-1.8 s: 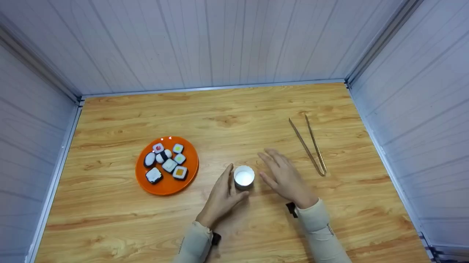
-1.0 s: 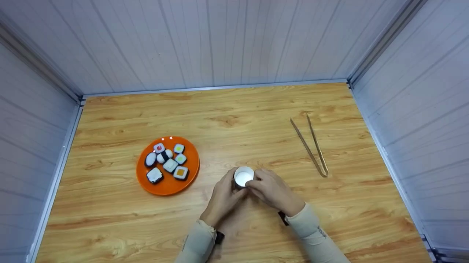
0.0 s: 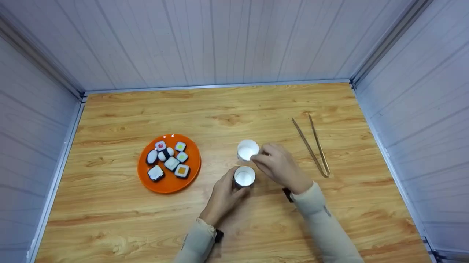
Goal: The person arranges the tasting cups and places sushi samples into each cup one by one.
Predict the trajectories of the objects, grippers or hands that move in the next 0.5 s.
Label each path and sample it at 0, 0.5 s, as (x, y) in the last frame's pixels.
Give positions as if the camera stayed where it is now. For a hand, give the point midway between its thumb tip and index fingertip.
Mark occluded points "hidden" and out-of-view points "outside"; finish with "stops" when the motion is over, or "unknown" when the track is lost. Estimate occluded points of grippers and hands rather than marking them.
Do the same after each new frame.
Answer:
white patterned paper cup: (248, 151) (221, 124)
right hand: (249, 159) (223, 131)

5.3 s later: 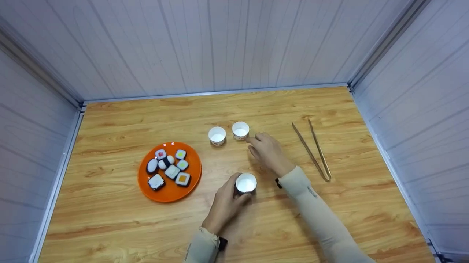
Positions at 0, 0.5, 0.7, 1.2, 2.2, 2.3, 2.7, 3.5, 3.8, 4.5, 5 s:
green patterned paper cup: (246, 183) (246, 183) (246, 183) (246, 183) (257, 163) (260, 156) (265, 134) (262, 127) stops
right hand: (246, 143) (247, 180) (245, 192) (249, 191) (258, 172) (260, 165) (264, 141) (260, 133) (263, 140) (252, 185) (248, 191)

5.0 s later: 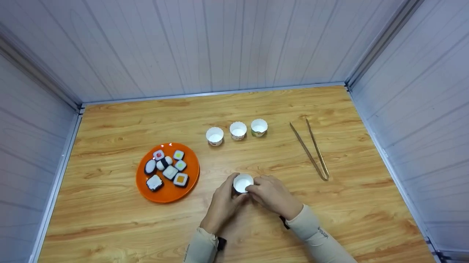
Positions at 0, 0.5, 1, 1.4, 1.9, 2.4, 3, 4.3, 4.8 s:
green paper cup: (243, 183) (244, 183) (244, 182) (247, 176) (257, 163) (283, 127) (279, 124) stops
right hand: (246, 191) (247, 192) (248, 191) (249, 184) (257, 171) (279, 135) (275, 129) (248, 190) (249, 191)

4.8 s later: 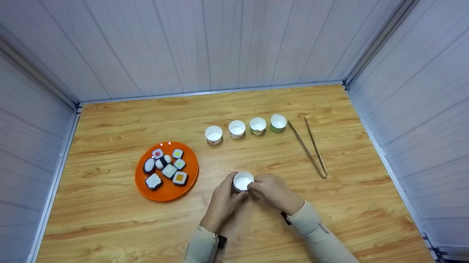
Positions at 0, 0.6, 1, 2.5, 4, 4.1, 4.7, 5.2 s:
white patterned paper cup: (243, 182) (244, 181) (246, 177) (219, 156) stops
right hand: (248, 189) (248, 188) (249, 184) (224, 158) (248, 188) stops

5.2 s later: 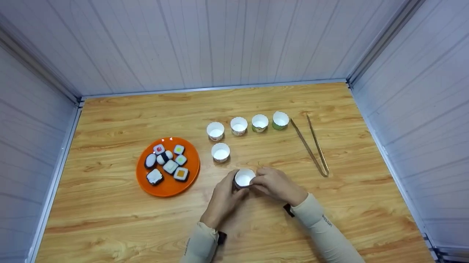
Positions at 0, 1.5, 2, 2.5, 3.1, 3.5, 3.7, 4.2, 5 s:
dark patterned paper cup: (245, 178) (244, 145) stops
white patterned paper cup: hidden (244, 180) (244, 180) (244, 180) (244, 180) (243, 179) (244, 179) (251, 169) (265, 146)
right hand: (248, 185) (245, 152) (251, 157) (250, 186) (246, 188) (247, 187) (248, 186) (255, 176) (266, 152)

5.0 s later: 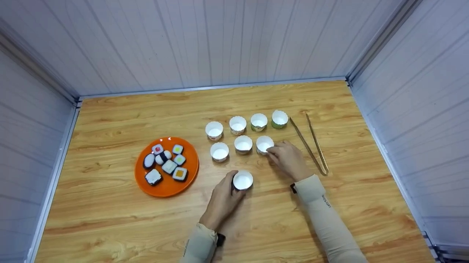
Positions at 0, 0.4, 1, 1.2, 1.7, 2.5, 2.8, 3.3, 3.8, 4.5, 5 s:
green patterned paper cup: (243, 180) (243, 180) (243, 180) (242, 180) (248, 176) (289, 137) (287, 140) stops
left hand: (238, 179) (238, 179) (237, 179) (237, 179) (237, 178) (235, 180) (233, 179) (226, 178) (171, 176) (145, 186) (146, 186)
right hand: (265, 151) (266, 150) (249, 185) (246, 189) (251, 181) (288, 144) (287, 146) (289, 144) (299, 144) (309, 145) (310, 148)

